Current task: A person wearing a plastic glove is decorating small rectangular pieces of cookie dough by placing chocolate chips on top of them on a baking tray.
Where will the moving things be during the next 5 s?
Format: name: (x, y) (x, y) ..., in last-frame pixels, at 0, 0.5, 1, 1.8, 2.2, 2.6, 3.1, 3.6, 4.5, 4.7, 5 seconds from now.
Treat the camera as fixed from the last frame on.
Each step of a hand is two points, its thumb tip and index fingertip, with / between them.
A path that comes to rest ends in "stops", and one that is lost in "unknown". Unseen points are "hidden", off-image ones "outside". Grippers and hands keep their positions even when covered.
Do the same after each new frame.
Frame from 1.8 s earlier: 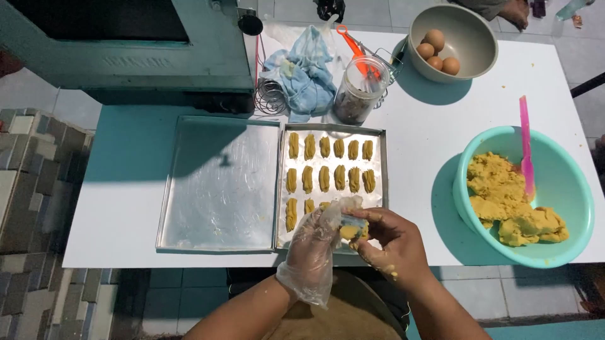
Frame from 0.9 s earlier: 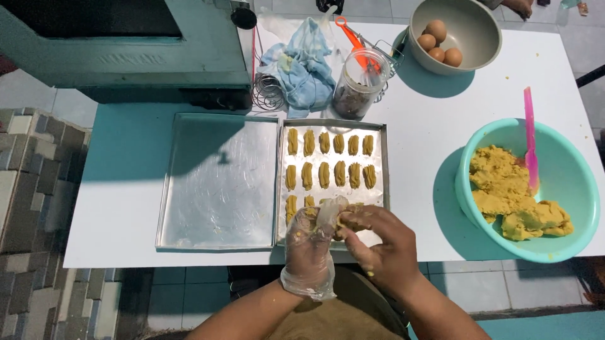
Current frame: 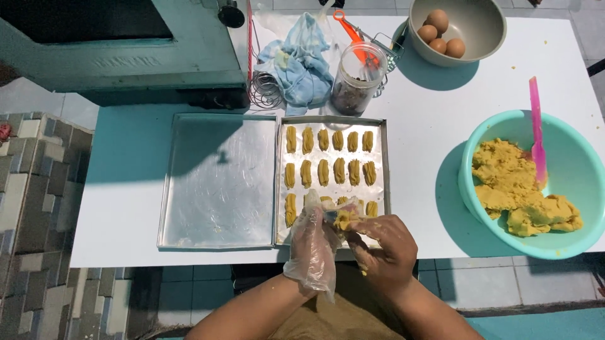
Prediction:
small metal cookie nozzle: (332, 218) (339, 220) (434, 194) (487, 179) hidden hidden hidden hidden hidden hidden hidden
small lump of yellow dough: (346, 219) (355, 222) (455, 204) hidden hidden hidden hidden hidden hidden hidden hidden
left hand: (316, 210)/(323, 203) (317, 214)/(326, 208) (311, 216)/(309, 205) (311, 237)/(297, 220) (310, 225)/(310, 218) (303, 233)/(288, 221) (308, 241)/(288, 222) (371, 225)/(353, 186) (336, 203)/(366, 194) (374, 210)/(373, 204) (376, 211)/(347, 178)
right hand: (353, 239)/(357, 227) (344, 237)/(359, 207) (436, 212)/(453, 191) (487, 178)/(499, 148) (505, 168)/(528, 136) (505, 185)/(512, 177) (499, 180)/(513, 162) (365, 202)/(391, 161) (369, 192)/(393, 163) (372, 183)/(396, 161) (369, 190)/(396, 166)

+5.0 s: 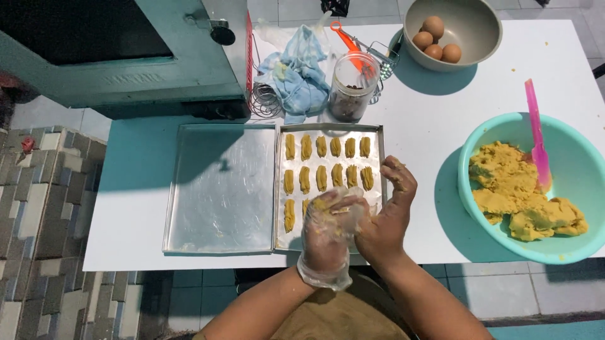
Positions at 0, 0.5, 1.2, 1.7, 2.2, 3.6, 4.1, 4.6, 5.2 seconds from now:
left hand: (368, 215)/(340, 183) (304, 220)/(334, 185) (237, 235)/(300, 192) (253, 239)/(294, 187) (260, 227)/(301, 196) (250, 247)/(280, 188) (242, 235)/(272, 194) (254, 216)/(265, 216) (277, 240)/(266, 215)
right hand: (359, 195)/(384, 171) (332, 221)/(330, 213) (545, 215)/(571, 170) outside (520, 191)/(519, 160) (551, 203)/(546, 195) (560, 180)/(561, 158) (524, 179)/(537, 147) (465, 164)/(468, 152)

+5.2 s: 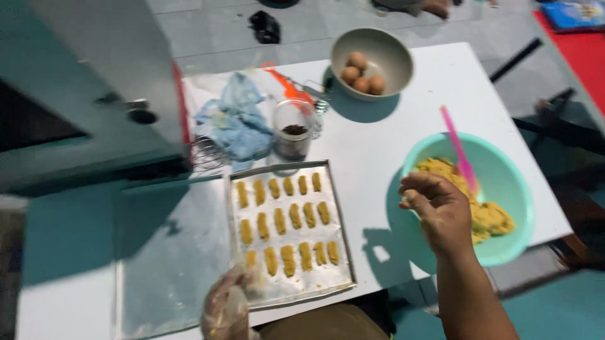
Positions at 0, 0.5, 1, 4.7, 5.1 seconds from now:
left hand: (242, 305)/(226, 277) (249, 310)/(237, 307) (258, 300)/(246, 285) outside (191, 315)/(205, 280)
right hand: (407, 193)/(407, 181) (302, 125)/(295, 122) (296, 126)/(296, 130) (304, 110)/(295, 99) (286, 149)/(281, 140)

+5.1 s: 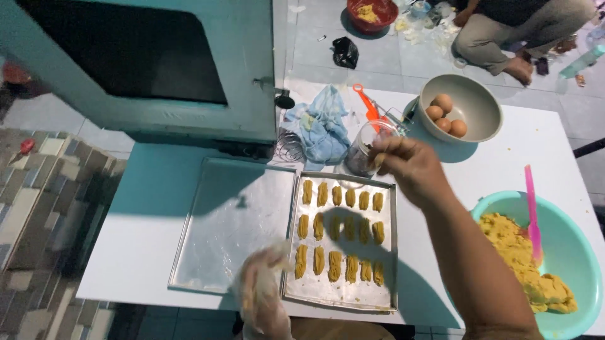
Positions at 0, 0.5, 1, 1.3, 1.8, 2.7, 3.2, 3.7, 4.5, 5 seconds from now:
handful of chocolate chips: hidden hidden hidden (309, 249) (309, 253) (312, 246) (298, 256) (279, 258) (273, 255) (286, 244)
left hand: (266, 278)/(278, 253) (293, 225)/(318, 221) (296, 224)/(309, 218) (293, 219)/(311, 216) (307, 215)/(314, 219) (292, 226)/(315, 219) (278, 231)/(304, 222) (262, 238)/(287, 225) (250, 244)/(280, 225) (262, 225)/(295, 210)
right hand: (375, 162)/(372, 152) (328, 252)/(310, 231) (316, 248)/(310, 233) (325, 243)/(313, 231) (325, 242)/(311, 238) (346, 234)/(331, 220) (382, 200)/(378, 190) (382, 145)/(382, 145) (381, 148)/(385, 155) (383, 140)/(382, 141)

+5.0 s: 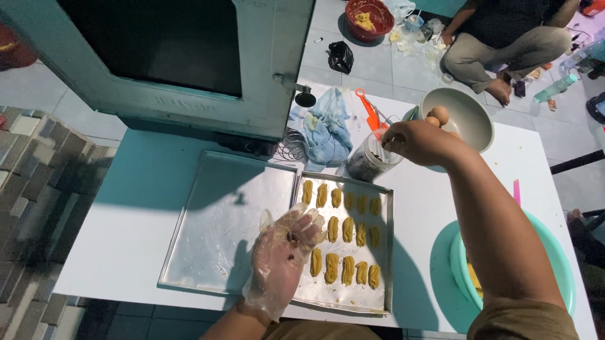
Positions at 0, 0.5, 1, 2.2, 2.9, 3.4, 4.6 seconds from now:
handful of chocolate chips: (292, 242) (320, 235) (320, 245) (305, 275) (276, 274) (267, 271) (267, 270)
left hand: (270, 221)/(301, 208) (291, 212)/(323, 203) (281, 224)/(322, 211) (265, 263)/(311, 240) (233, 270)/(280, 239) (224, 268)/(271, 237) (226, 267)/(271, 235)
right hand: (389, 145)/(387, 145) (350, 218)/(340, 212) (350, 243)/(345, 233) (322, 280)/(325, 272) (319, 206)/(317, 201) stops

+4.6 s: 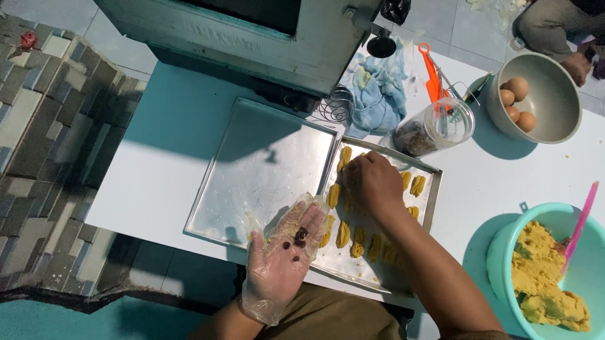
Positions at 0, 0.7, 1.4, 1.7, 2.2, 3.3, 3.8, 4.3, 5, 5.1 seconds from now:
handful of chocolate chips: (298, 239) (303, 239) (302, 238) (298, 236) (296, 235) (344, 250) (342, 257) (334, 253) (311, 252) (306, 253)
single chocolate chip: hidden (375, 181) (343, 173) (342, 172) hidden (342, 171) stops
single chocolate chip: hidden hidden hidden hidden hidden hidden (351, 239) (355, 234) (363, 175) hidden
left hand: (256, 230)/(305, 203) (260, 229)/(310, 203) (261, 228)/(309, 201) (257, 227)/(306, 200) (255, 226)/(304, 200) (303, 237)/(353, 211) (304, 237)/(355, 215) (294, 235)/(348, 218) (270, 237)/(324, 216) (266, 237)/(319, 216)
right hand: (355, 177)/(355, 166) (365, 177)/(363, 174) (351, 178)/(351, 172) (357, 180)/(355, 167) (360, 175)/(355, 164) (354, 250)/(360, 242) (361, 245)/(365, 234) (363, 241)/(371, 231) (373, 177)/(374, 176) (370, 176)/(372, 175)

